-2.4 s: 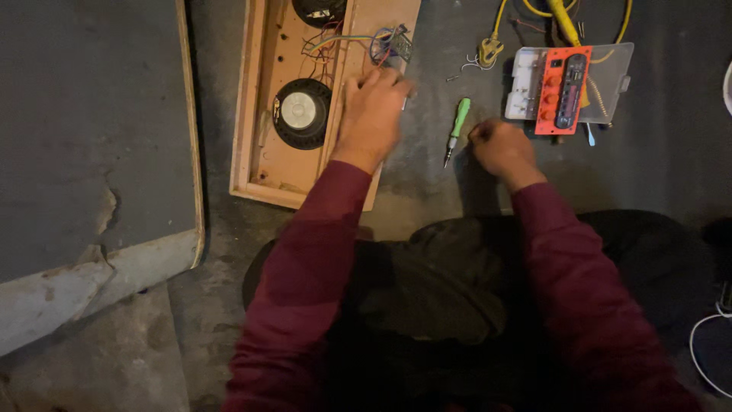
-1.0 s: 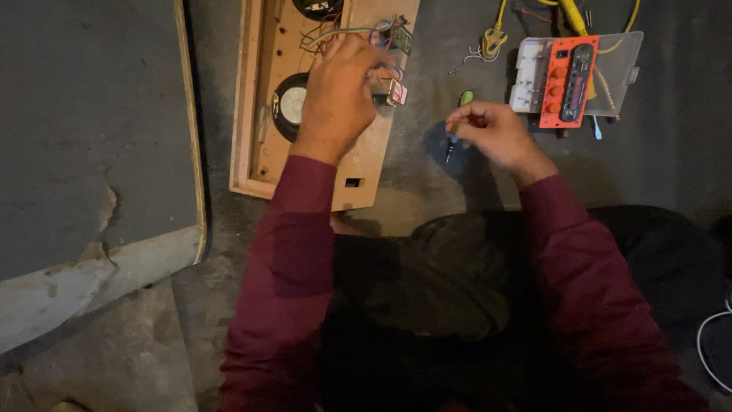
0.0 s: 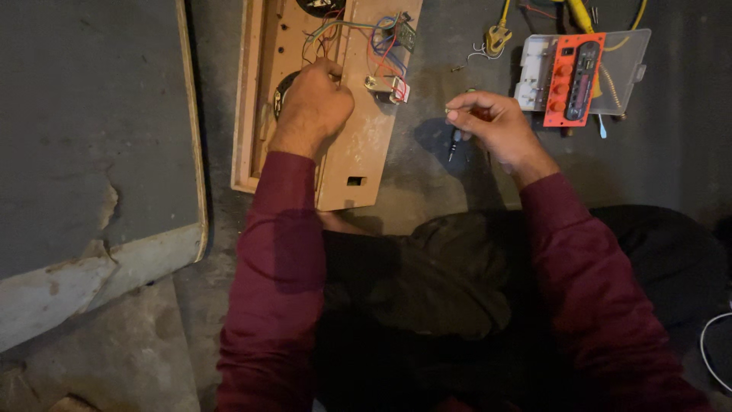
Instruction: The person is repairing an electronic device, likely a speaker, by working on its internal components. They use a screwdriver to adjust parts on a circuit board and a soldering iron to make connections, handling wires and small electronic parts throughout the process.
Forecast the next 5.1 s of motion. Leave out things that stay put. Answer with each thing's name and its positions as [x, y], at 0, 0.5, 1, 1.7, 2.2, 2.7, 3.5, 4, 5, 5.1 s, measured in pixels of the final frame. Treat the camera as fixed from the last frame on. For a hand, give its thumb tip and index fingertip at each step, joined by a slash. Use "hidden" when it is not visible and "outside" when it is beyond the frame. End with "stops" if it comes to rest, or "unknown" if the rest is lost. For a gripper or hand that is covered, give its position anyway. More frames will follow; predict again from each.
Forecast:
wooden back panel with slot: [368, 109] [368, 110] [367, 107] [378, 106] [395, 66] [402, 66] [411, 82] [471, 81] [488, 92] [475, 94]
wooden speaker cabinet: [278, 94] [278, 94] [278, 94] [278, 94] [278, 94] [278, 94] [278, 94] [278, 94] [337, 84] [335, 83]
small transformer with label: [389, 88] [389, 88] [389, 88] [389, 88] [408, 90] [416, 92] [430, 82] [487, 49] [480, 73] [462, 87]
small circuit board: [400, 35] [400, 35] [400, 35] [400, 35] [417, 38] [424, 41] [432, 10] outside [483, 3] [461, 18]
small metal screw: [447, 111] [448, 109] [481, 115] hidden hidden hidden hidden hidden hidden hidden
left hand: [338, 87]/[336, 71] [339, 86]/[335, 71] [344, 85]/[333, 68] [351, 102]/[339, 79] [389, 106]/[373, 81] [408, 104]/[379, 86] [389, 78]/[376, 74] [269, 60]/[224, 32] [327, 62]/[285, 47] [341, 64]/[293, 44]
right hand: [453, 118]/[449, 109] [454, 114]/[448, 110] [488, 113]/[496, 110] [415, 155]/[416, 154] [403, 162]/[399, 161] [405, 163]/[398, 164] [441, 114]/[412, 129] [500, 73]/[476, 74] [514, 91]/[511, 93] [498, 96]/[501, 103]

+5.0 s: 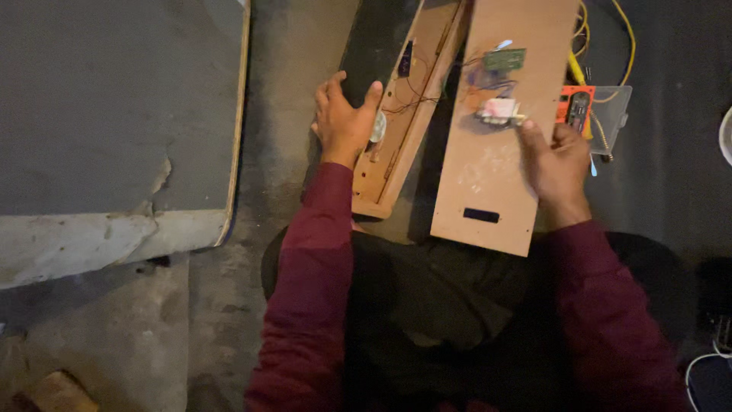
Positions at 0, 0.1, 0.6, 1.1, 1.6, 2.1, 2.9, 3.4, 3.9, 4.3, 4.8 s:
wooden back panel with slot: [503, 128] [493, 128] [491, 131] [488, 132] [479, 128] [466, 126] [462, 125] [461, 124] [453, 127] [454, 129] [475, 118]
wooden speaker cabinet: [389, 103] [387, 102] [393, 104] [393, 105] [396, 106] [398, 109] [398, 111] [399, 112] [395, 114] [393, 116] [399, 92]
small transformer with label: [500, 111] [485, 120] [484, 124] [477, 129] [458, 128] [426, 127] [424, 125] [424, 128] stops
small circuit board: [504, 59] [487, 69] [486, 78] [483, 82] [469, 78] [459, 76] [459, 74] [458, 75] [448, 72] [449, 74] [461, 82]
left hand: [378, 87]/[340, 73] [389, 90]/[347, 72] [393, 87]/[350, 67] [392, 87]/[351, 67] [395, 88]/[353, 68] [402, 90]/[358, 67] [403, 90]/[359, 66] [407, 93]/[361, 65] [408, 93]/[361, 64] [399, 88]/[356, 62] [455, 139]/[459, 118]
right hand: [528, 126]/[524, 128] [515, 129]/[516, 136] [513, 134]/[517, 155] [511, 138]/[516, 155] [497, 135]/[497, 147] [477, 137]/[478, 145] [464, 150]/[470, 138] [462, 158]/[462, 145] [454, 154]/[461, 132] [458, 155]/[464, 130] [461, 169]/[460, 152]

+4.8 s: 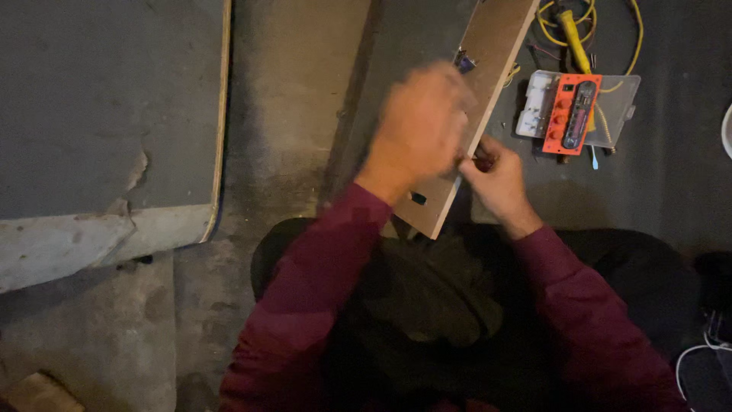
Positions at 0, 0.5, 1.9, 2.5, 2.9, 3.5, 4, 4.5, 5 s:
wooden back panel with slot: [477, 101] [461, 117] [460, 126] stops
wooden speaker cabinet: [395, 74] [364, 98] [351, 112] stops
small transformer with label: [417, 112] [417, 114] [421, 124] [426, 134] [424, 130] [428, 135] stops
small circuit board: [463, 61] [466, 58] [471, 84] stops
left hand: [454, 126]/[459, 102] [390, 127]/[383, 92] [419, 139]/[409, 121] [421, 131]/[413, 127] [428, 142]/[416, 128] [433, 157]/[417, 128] [434, 160]/[419, 130] [436, 157]/[419, 131] [428, 159]/[420, 132]
right hand: [460, 156]/[459, 138] [481, 160]/[476, 146] [474, 154]/[491, 136] [476, 153]/[490, 137] [471, 156]/[482, 142] [445, 165]/[448, 143] [443, 147]/[449, 143] stops

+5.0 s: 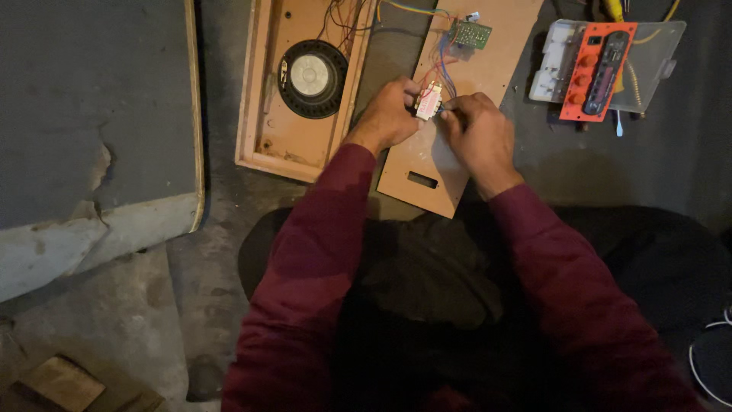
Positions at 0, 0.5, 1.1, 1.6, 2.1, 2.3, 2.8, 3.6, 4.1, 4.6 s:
small transformer with label: [429, 102] [438, 104] [451, 100] [449, 99] [450, 97] [451, 96] [451, 93] [448, 101] [457, 86] [458, 89]
left hand: [427, 124]/[419, 92] [423, 119]/[425, 98] [422, 117]/[436, 94] [432, 117]/[429, 97] [428, 121]/[430, 95] [423, 120]/[432, 94] [427, 121]/[432, 92] [422, 106]/[420, 85] [429, 112]/[431, 72] [431, 107]/[427, 81]
right hand: [443, 115]/[449, 110] [427, 122]/[453, 97] [444, 115]/[473, 73] [443, 116]/[472, 84] [449, 111]/[464, 87] [452, 110]/[467, 86] [451, 111]/[469, 66] [445, 119]/[463, 77] [464, 106]/[477, 77] [483, 92]/[487, 67]

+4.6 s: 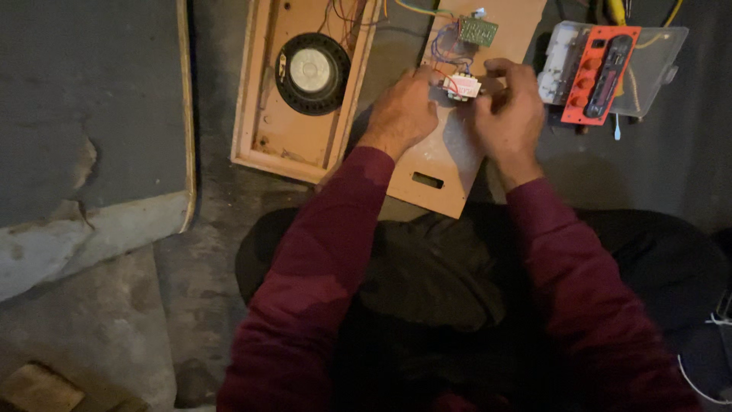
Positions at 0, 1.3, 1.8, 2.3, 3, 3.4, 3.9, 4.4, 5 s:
small circuit board: [478, 31] [484, 17] [483, 14] [484, 13] [486, 11] [483, 11] [491, 10] stops
left hand: [433, 105]/[429, 77] [440, 101]/[437, 80] [449, 103]/[462, 59] [449, 106]/[460, 63] [448, 106]/[459, 68] [449, 107]/[459, 68] [449, 108]/[458, 68] [444, 112]/[454, 66] [437, 107]/[434, 80]
right hand: [488, 91]/[492, 65] [507, 8]/[507, 19] [502, 3]/[502, 7] outside/[496, 2] outside outside/[520, 4] [529, 17]/outside [526, 110]/[526, 96] [496, 121]/[500, 109]

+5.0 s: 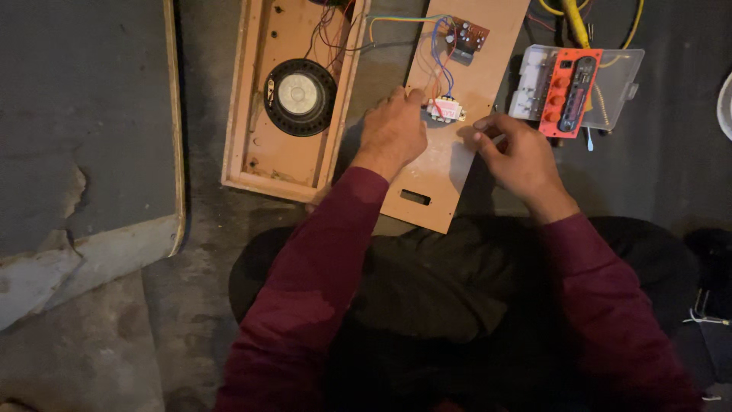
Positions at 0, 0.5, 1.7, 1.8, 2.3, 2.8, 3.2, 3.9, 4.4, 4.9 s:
left hand: [421, 126]/[417, 100] [428, 96]/[427, 85] [461, 130]/[473, 114] [459, 129]/[471, 119] [445, 122]/[456, 115] [433, 125]/[438, 119] [419, 141]/[435, 130] [444, 148]/[445, 145] [445, 146]/[449, 143] [456, 120]/[453, 119]
right hand: [478, 139]/[481, 127] [478, 137]/[479, 127] [495, 110]/[503, 99] [494, 112]/[501, 105] [479, 134]/[482, 129] [457, 155]/[460, 150] [451, 166]/[450, 156] [457, 155]/[462, 146] [463, 153]/[466, 144] [537, 136]/[557, 126]

